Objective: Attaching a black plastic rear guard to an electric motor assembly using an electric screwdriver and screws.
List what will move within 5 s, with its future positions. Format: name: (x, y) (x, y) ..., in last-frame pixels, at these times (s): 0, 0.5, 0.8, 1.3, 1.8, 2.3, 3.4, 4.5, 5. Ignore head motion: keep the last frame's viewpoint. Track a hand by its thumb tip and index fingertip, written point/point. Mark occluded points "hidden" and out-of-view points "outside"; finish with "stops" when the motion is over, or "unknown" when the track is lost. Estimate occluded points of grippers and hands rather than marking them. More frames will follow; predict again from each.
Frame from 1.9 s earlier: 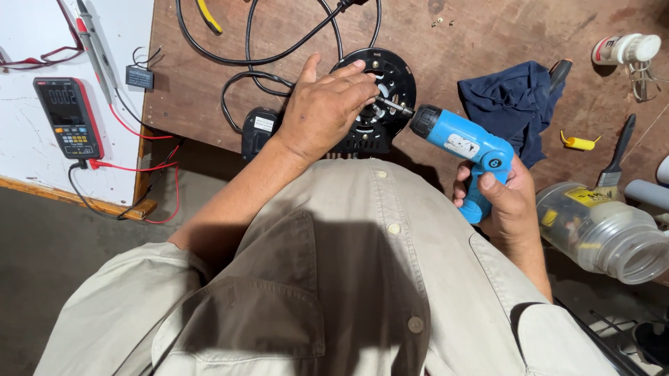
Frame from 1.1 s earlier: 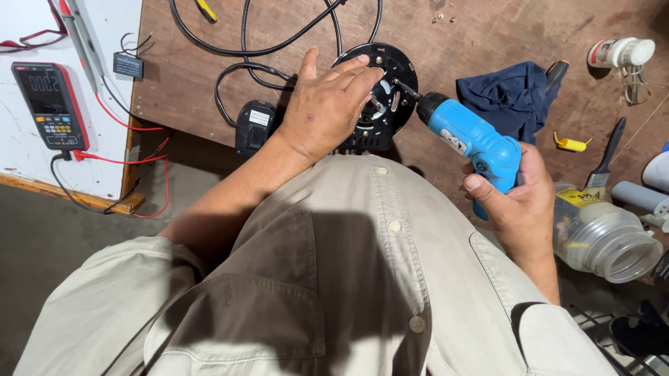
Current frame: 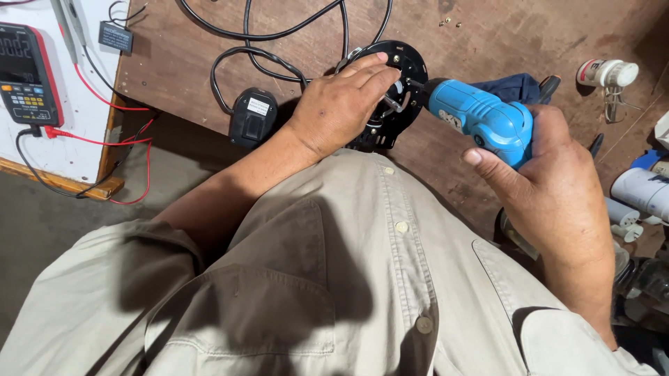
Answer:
blue electric screwdriver: (483, 117) (487, 118) (487, 118) (490, 120) (497, 118) (517, 125) (526, 139) (511, 205) (501, 202)
electric motor with black guard: (383, 92) (382, 92) (379, 91) (383, 92) (380, 86) (394, 95) (370, 121) stops
left hand: (377, 83)/(395, 72) (379, 91)/(350, 35) (373, 91)/(357, 41) (380, 93)/(361, 41) (381, 86)/(354, 40) (415, 99)/(398, 46) (445, 43)/(450, 48) (451, 138)/(458, 132) (460, 143)/(465, 134)
right hand: (474, 152)/(520, 125) (480, 153)/(520, 130) (481, 151)/(517, 127) (481, 152)/(516, 132) (489, 149)/(510, 131) (537, 145)/(518, 136) (548, 168)/(517, 142) (527, 242)/(501, 199) (518, 238)/(493, 197)

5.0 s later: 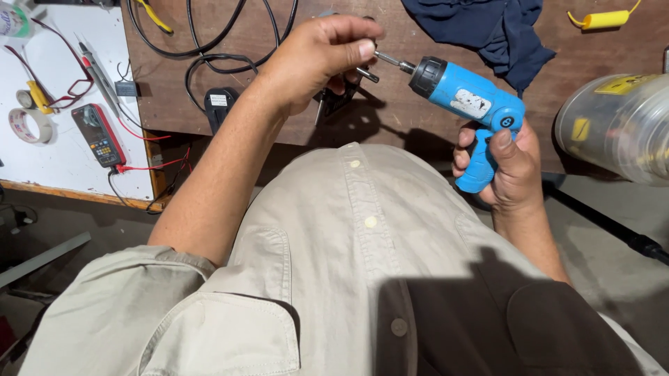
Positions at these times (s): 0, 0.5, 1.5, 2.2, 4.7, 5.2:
blue electric screwdriver: (476, 99) (444, 114) (402, 97) (406, 93) (474, 59) (488, 59)
electric motor with black guard: (338, 86) (335, 44) (336, 46) (338, 47) (337, 88) (337, 88)
small metal screw: (373, 52) (353, 76) hidden hidden hidden hidden
left hand: (368, 46)/(378, 36) (333, 43)/outside (330, 34)/(308, 11) (332, 35)/(300, 9) unknown
right hand: (500, 131)/(479, 101) (455, 146)/(455, 119) (406, 123)/(417, 104) (407, 111)/(420, 100) (490, 81)/(481, 78) (507, 96)/(493, 74)

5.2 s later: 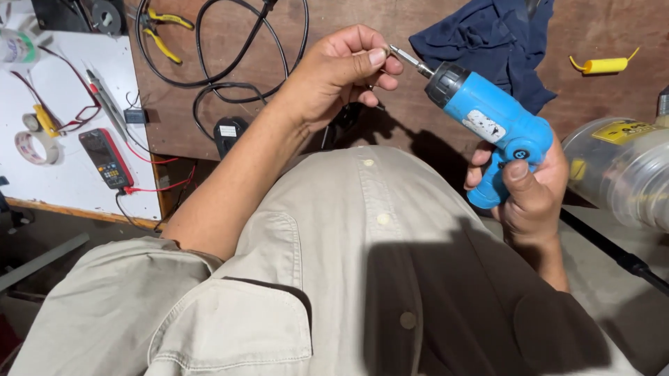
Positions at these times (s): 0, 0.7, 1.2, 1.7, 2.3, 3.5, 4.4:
blue electric screwdriver: (495, 117) (495, 143) (491, 135) (425, 124) (415, 112) (420, 95) (417, 88)
electric motor with black guard: (343, 113) (343, 113) (345, 76) (337, 69) (340, 70) (351, 77) (344, 71)
small metal screw: (388, 48) (387, 75) (393, 76) (344, 80) (336, 70) hidden hidden
left hand: (386, 56)/(385, 53) (388, 78)/(387, 78) (366, 83)/(330, 29) (339, 79)/(314, 29) (340, 80)/(316, 30) (347, 81)/(317, 34) (341, 79)/(310, 33)
right hand: (514, 162)/(499, 124) (510, 188)/(488, 137) (512, 174)/(488, 135) (436, 152)/(432, 123) (422, 140)/(423, 115) (425, 116)/(429, 103) (421, 110)/(422, 90)

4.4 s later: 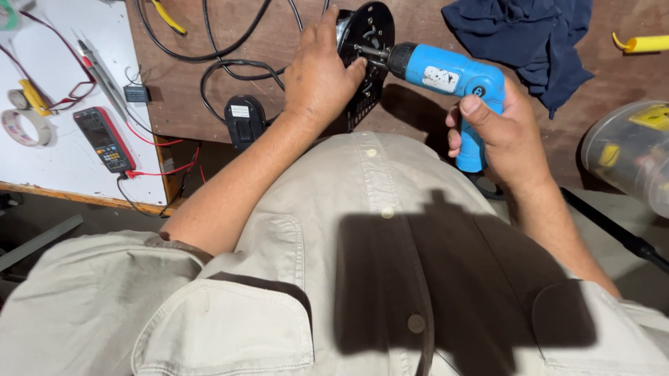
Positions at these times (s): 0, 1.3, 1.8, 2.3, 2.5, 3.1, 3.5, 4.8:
blue electric screwdriver: (456, 75) (482, 74) (540, 80) (530, 116) (527, 127) (550, 117) (506, 120) (444, 102)
electric motor with black guard: (361, 52) (362, 75) (362, 75) (362, 75) (362, 75) (356, 50) (336, 38) (346, 45)
small metal screw: hidden hidden (412, 8) (415, 44) (419, 53) (438, 36) (421, 66) (370, 66)
right hand: (462, 101)/(459, 77) (503, 89)/(485, 88) (566, 130)/(523, 92) (556, 165)/(518, 106) (547, 173)/(522, 118) (582, 155)/(532, 112) (524, 153)/(508, 119) (449, 121)/(452, 109)

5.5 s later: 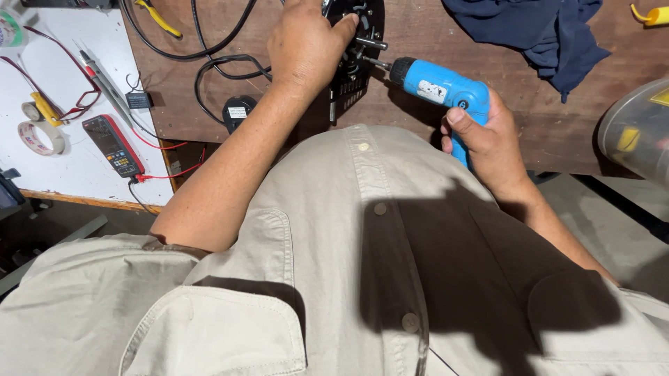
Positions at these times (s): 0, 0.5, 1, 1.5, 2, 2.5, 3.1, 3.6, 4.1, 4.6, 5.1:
blue electric screwdriver: (444, 88) (443, 87) (457, 70) outside (560, 7) stops
electric motor with black guard: (351, 38) (356, 38) (355, 25) (368, 14) (366, 15) (373, 21) (403, 36) (411, 40) (412, 45) (411, 39) (344, 41)
black switch box with power cord: (239, 113) (239, 113) (239, 113) (239, 113) (239, 113) (239, 113) (233, 94) (212, 80) (194, 84) (203, 92) (203, 92)
left hand: (354, 19)/(329, 6) (355, 19)/(333, 2) (351, 13)/outside (377, 24)/outside outside (267, 54)/(277, 43) (255, 111)/(215, 83) (243, 98)/(214, 68) (236, 98)/(227, 77) (239, 108)/(236, 98) (270, 145)/(265, 130)
right hand: (449, 107)/(453, 101) (447, 109)/(454, 99) (479, 84)/(470, 73) (577, 13)/outside (438, 81)/(448, 39) (416, 55)/(408, 42) (420, 62)/(427, 45) (422, 48)/(420, 59) (424, 62)/(427, 65) (432, 32)/(428, 54) (356, 68)/(368, 82)

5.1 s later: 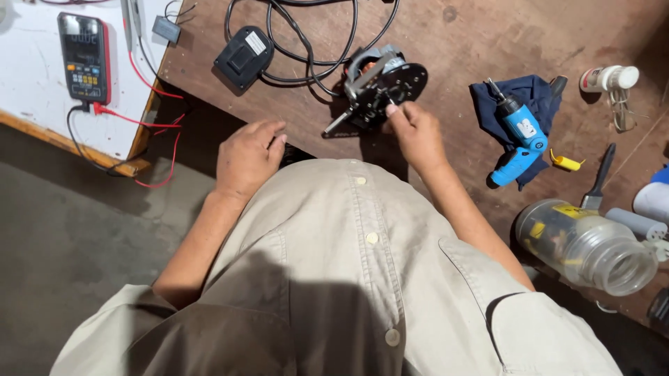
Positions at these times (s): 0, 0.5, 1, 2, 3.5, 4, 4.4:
electric motor with black guard: (382, 86) (377, 86) (381, 88) (393, 95) (393, 95) (385, 89) (393, 125)
left hand: (284, 137)/(284, 122) (264, 205)/(256, 192) (249, 224)/(237, 214) (199, 265)/(200, 258) (210, 247)/(205, 242) (219, 245)/(216, 234) (249, 200)/(247, 184)
right hand: (386, 109)/(388, 124) (381, 131)/(377, 125) (390, 129)/(383, 128) (277, 168)/(278, 164) (410, 111)/(407, 111) (414, 82)/(419, 79) (406, 148)/(426, 110)

